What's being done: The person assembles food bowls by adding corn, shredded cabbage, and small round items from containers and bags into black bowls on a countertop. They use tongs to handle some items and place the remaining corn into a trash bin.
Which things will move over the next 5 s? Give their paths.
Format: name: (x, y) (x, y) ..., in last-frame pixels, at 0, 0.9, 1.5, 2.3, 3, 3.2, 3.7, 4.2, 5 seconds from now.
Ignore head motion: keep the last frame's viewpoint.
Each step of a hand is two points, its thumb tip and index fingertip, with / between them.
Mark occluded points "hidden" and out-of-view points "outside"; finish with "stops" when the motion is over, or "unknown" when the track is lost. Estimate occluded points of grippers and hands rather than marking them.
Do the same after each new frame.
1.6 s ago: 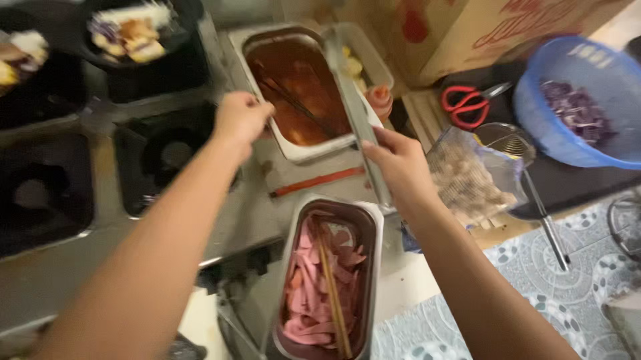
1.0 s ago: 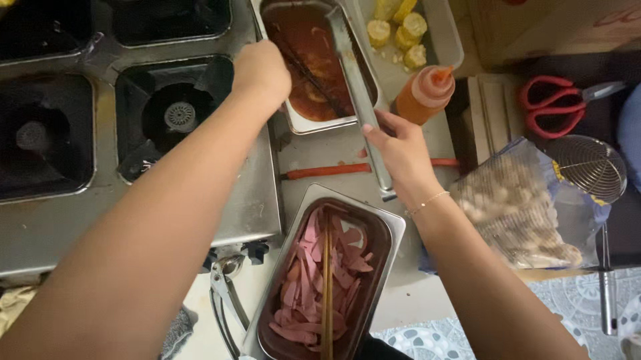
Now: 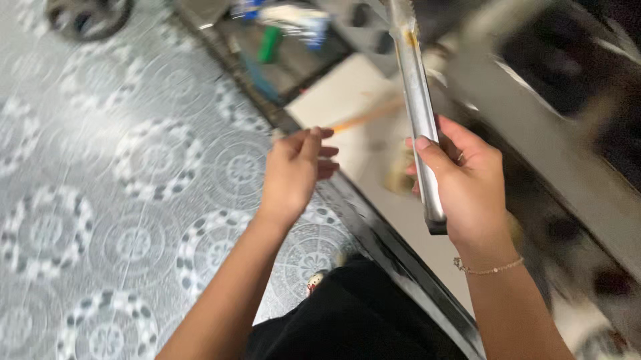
metal serving tongs: (419, 110) outside (291, 190) outside outside outside outside outside outside
steel pan lid: hidden (252, 16) (199, 77) outside outside outside outside outside outside
left hand: (316, 129)/(333, 135) (265, 9)/outside (206, 78)/(205, 89) outside outside outside outside outside outside
right hand: (421, 143)/(423, 119) (294, 37)/(314, 36) (284, 235)/(317, 224) outside outside outside outside outside outside

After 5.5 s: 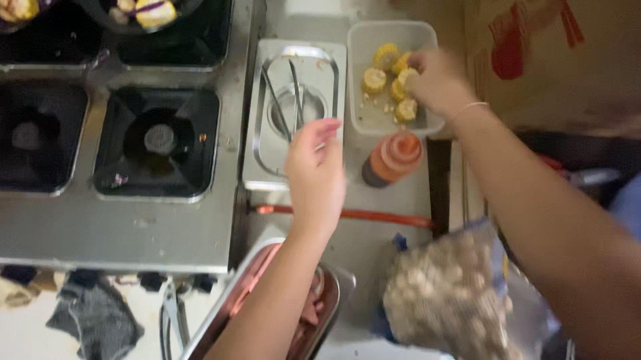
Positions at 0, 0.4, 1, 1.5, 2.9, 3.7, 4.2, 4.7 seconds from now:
handful of corn cob pieces: (406, 92) hidden hidden hidden hidden outside outside outside
round yellow corn cob slice: (381, 70) (401, 65) (381, 82) (369, 70) outside outside outside outside
left hand: (331, 141)/(336, 125) (387, 96)/(406, 57) (367, 129)/(397, 100) (383, 108)/(392, 88) outside outside outside outside
right hand: (404, 78)/(403, 58) (391, 100)/(392, 80) (391, 155)/(390, 145) (388, 140)/(373, 130) outside outside outside outside

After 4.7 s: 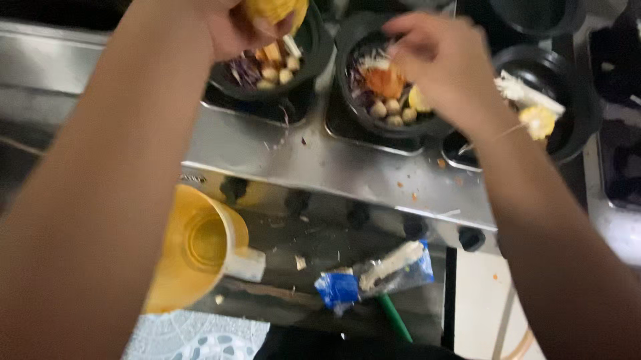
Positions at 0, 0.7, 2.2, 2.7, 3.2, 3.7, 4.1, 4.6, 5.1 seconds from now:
round yellow corn cob slice: (275, 12) outside (571, 169) outside outside outside outside outside outside
left hand: outside outside (595, 153)/(581, 148) outside outside outside outside outside outside
right hand: (392, 54)/(391, 29) (328, 39)/(317, 27) outside/(586, 172) outside outside outside outside outside outside

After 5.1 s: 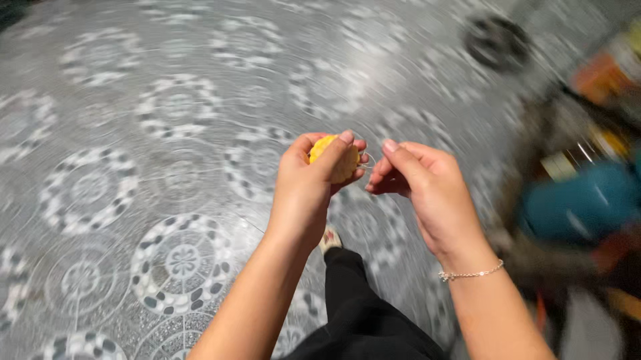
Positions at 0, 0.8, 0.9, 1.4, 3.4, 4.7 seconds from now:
round yellow corn cob slice: (333, 157) outside outside outside outside outside
left hand: (343, 135)/(342, 141) outside outside outside outside outside
right hand: (390, 145)/(380, 168) outside outside outside outside outside

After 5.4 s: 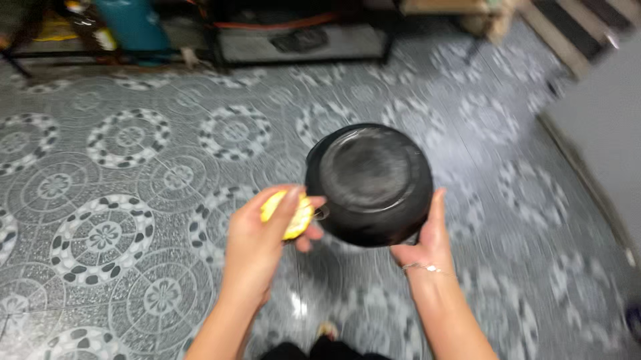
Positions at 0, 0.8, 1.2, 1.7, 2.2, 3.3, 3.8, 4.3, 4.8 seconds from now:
round yellow corn cob slice: (286, 213) outside outside outside outside outside stops
black bowl: (369, 184) outside outside outside outside outside stops
left hand: (295, 184)/(306, 185) outside outside outside outside outside outside outside outside
right hand: (443, 186)/(410, 176) outside outside outside outside outside outside outside outside

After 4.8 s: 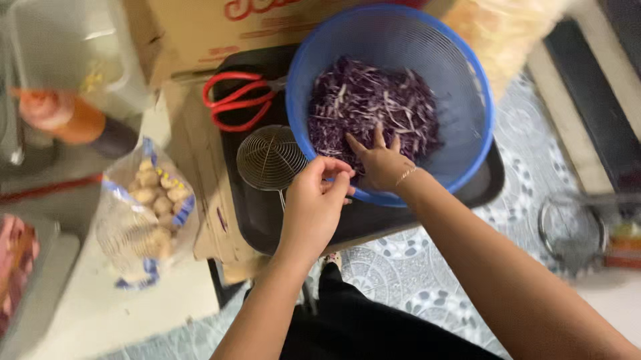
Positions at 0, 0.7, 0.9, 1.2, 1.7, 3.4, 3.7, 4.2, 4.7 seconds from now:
handful of shredded purple cabbage: (376, 145) (347, 170) (371, 143) (396, 114) outside outside outside outside outside
left hand: (345, 174)/(349, 173) (338, 182)/(333, 175) (327, 175)/(329, 170) (295, 192)/(301, 187) outside outside outside outside outside
right hand: (360, 182)/(347, 136) (338, 185)/(329, 164) (361, 151)/(353, 132) (381, 90)/(378, 86) outside outside outside outside outside

